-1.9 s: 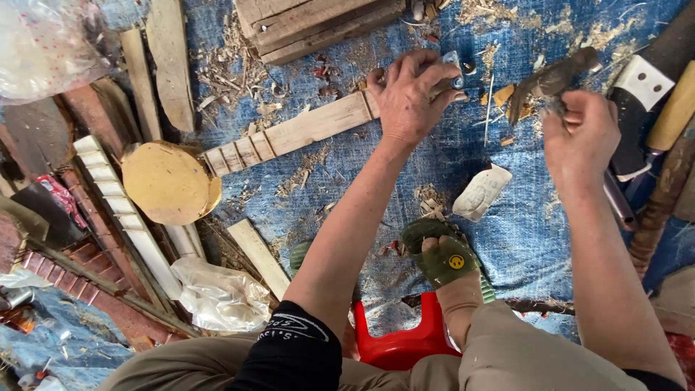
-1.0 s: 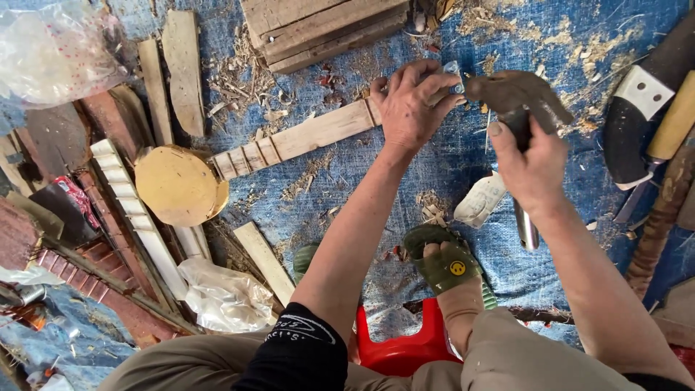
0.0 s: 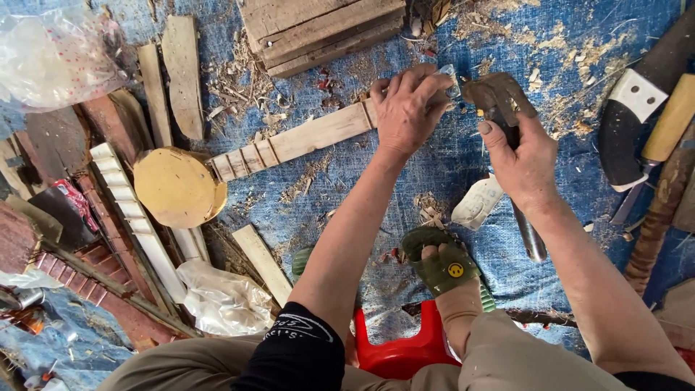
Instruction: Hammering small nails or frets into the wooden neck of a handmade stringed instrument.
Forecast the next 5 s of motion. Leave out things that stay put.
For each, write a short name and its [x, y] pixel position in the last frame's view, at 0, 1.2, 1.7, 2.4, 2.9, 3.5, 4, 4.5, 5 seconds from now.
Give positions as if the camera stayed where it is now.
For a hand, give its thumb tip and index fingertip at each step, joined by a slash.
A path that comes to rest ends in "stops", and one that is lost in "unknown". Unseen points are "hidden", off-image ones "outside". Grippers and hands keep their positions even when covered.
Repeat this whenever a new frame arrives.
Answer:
claw hammer: [508, 139] [499, 135] [509, 133] [510, 122] [517, 120] [514, 122] stops
left hand: [450, 104]/[448, 80] [457, 98]/[450, 82] [432, 109]/[431, 71] stops
right hand: [486, 129]/[496, 110] [473, 125]/[479, 129] [488, 122]/[493, 121] [487, 107]/[489, 111] [500, 100]/[499, 109] [508, 102]/[501, 110] [511, 116]/[501, 130] [510, 105]/[499, 126] [506, 116]/[496, 91]

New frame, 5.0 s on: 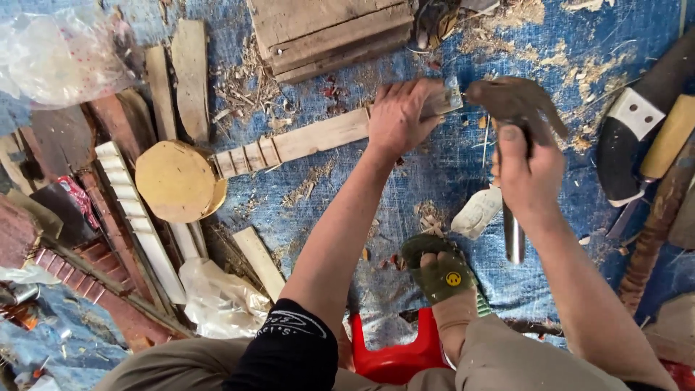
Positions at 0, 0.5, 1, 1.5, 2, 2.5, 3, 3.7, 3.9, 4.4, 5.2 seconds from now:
claw hammer: [513, 141] [526, 142] [518, 146] [511, 135] [504, 129] [499, 127] [489, 123] [507, 130] [497, 121] [492, 113] [482, 133]
right hand: [508, 130]/[498, 106] [521, 132]/[511, 141] [512, 135]/[500, 144] [507, 112]/[500, 119] [496, 101]/[495, 109] [486, 101]/[484, 117] [466, 101]/[470, 103] [499, 116]/[493, 116] [481, 91]/[485, 106] [471, 85]/[472, 86] [465, 103]/[472, 114]

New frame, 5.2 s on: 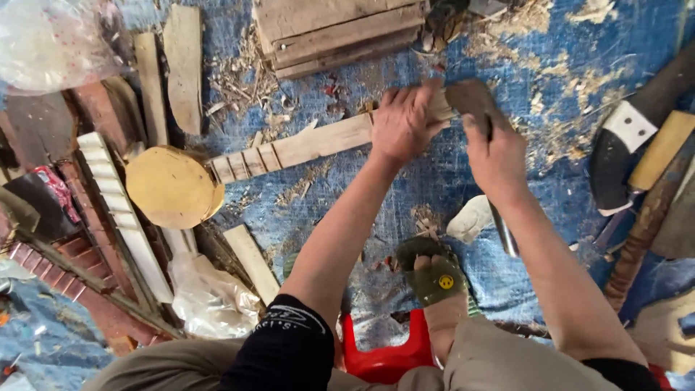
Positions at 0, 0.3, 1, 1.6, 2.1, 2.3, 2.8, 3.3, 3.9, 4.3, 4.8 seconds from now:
claw hammer: [486, 141] [514, 140] [502, 128] [527, 121] [522, 148] [503, 169] [517, 151] [542, 144] [576, 129] stops
wooden instrument with round yellow body: [295, 149] [295, 150] [296, 150] [297, 152] [294, 152] [298, 151] [297, 152] [299, 152] [299, 150] [306, 160] [305, 164]
small metal nail: [466, 102] [466, 102] [466, 102] [466, 102] [466, 102] [466, 102] [466, 102] [466, 102] [465, 105] [508, 119] [486, 133]
left hand: [442, 127]/[437, 79] [443, 125]/[437, 80] [441, 127]/[438, 81] [444, 124]/[438, 83] [448, 123]/[444, 82] [447, 122]/[454, 82] [447, 122]/[449, 80] [447, 123]/[446, 83] [418, 132]/[416, 89] [428, 150]/[426, 105] [428, 153]/[427, 112]
right hand: [471, 110]/[476, 121] [509, 121]/[495, 150] [486, 92]/[488, 121] [533, 83]/[504, 116] [528, 120]/[506, 151] [498, 137]/[489, 146] [514, 103]/[492, 122] [540, 116]/[529, 123] [467, 110]/[468, 95] [506, 122]/[510, 109] [483, 136]/[490, 127]

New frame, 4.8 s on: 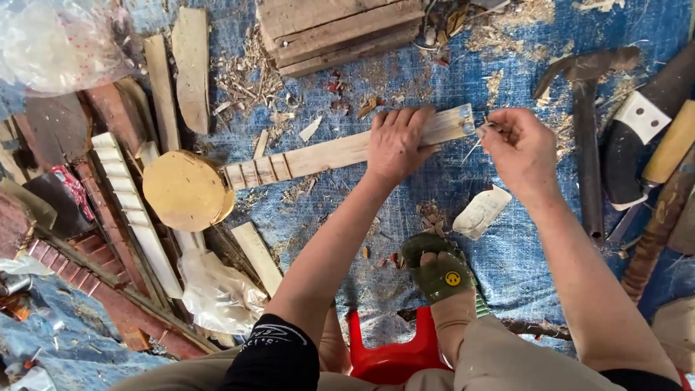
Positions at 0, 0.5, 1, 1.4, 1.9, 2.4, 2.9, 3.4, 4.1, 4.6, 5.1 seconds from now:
small metal nail: [490, 126] [470, 136] [450, 146] [436, 153] [435, 160] [438, 168] [453, 136] [455, 117] [452, 118] [451, 118] [456, 113]
left hand: [433, 148]/[431, 107] [438, 139]/[434, 102] [435, 129]/[435, 110] [435, 159]/[431, 137] [441, 169]/[431, 139] [443, 172]/[439, 152] [441, 151]/[438, 132] [429, 134]/[431, 123] [446, 125]/[444, 111] [451, 121]/[447, 103] [452, 120]/[447, 108]
right hand: [487, 129]/[494, 120] [448, 123]/[442, 105] [458, 123]/[450, 119] [445, 153]/[448, 144] [446, 160]/[446, 152] [446, 169]/[449, 159] [455, 137]/[456, 133] [457, 116]/[460, 109] [455, 116]/[458, 108] [455, 117]/[458, 109] [460, 118]/[465, 98]

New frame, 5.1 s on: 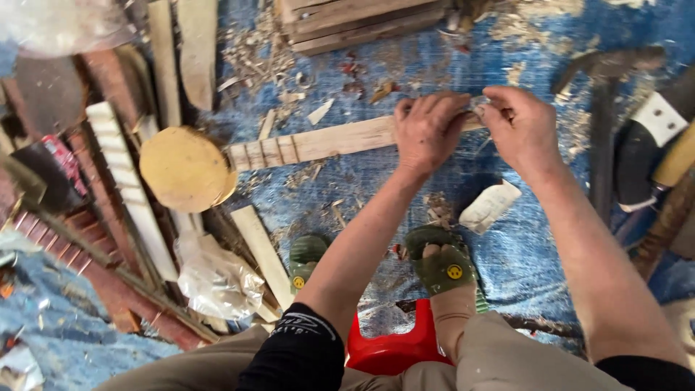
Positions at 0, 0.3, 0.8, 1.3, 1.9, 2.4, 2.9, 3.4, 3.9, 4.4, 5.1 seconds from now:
claw hammer: [604, 119] [604, 119] [604, 118] [554, 157] [506, 166] [512, 158] [516, 156] [508, 162] [509, 160] [512, 156] [501, 165]
right hand: [480, 110]/[486, 89] [596, 130]/[609, 120] [580, 138]/[617, 125] [524, 185]/[541, 169] [486, 173]/[502, 174] [483, 169]/[505, 171] [491, 166]/[510, 172] [485, 169]/[505, 176] [486, 167]/[504, 170] [487, 161]/[508, 165] [476, 174]/[497, 175]

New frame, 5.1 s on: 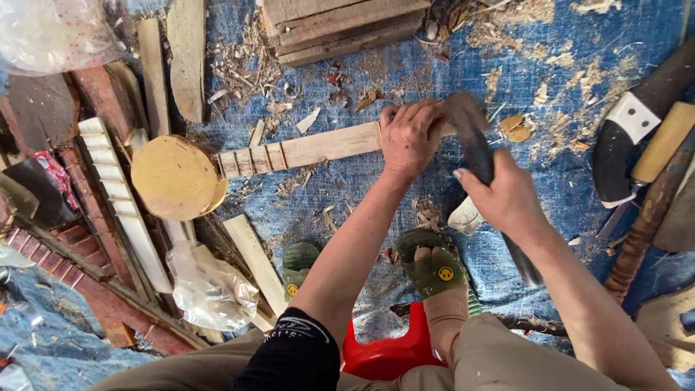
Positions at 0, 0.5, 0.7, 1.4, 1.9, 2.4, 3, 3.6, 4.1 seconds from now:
claw hammer: [483, 165] [492, 159] [495, 159] [488, 151] [487, 146] [491, 155] [497, 160] [498, 168] [490, 169]
left hand: [451, 119]/[444, 106] [448, 124]/[441, 101] [444, 115]/[438, 105] [445, 116]/[438, 113] [447, 116]/[441, 111] [433, 142]/[421, 105] [434, 142]/[422, 105] [433, 141]/[443, 118] [434, 140]/[444, 113]
right hand: [460, 174]/[481, 175] [467, 170]/[490, 175] [471, 169]/[492, 175] [463, 158]/[489, 166] [463, 152]/[485, 158] [466, 166]/[486, 176] [468, 177]/[483, 195] [479, 167]/[481, 188] [471, 170]/[479, 187]

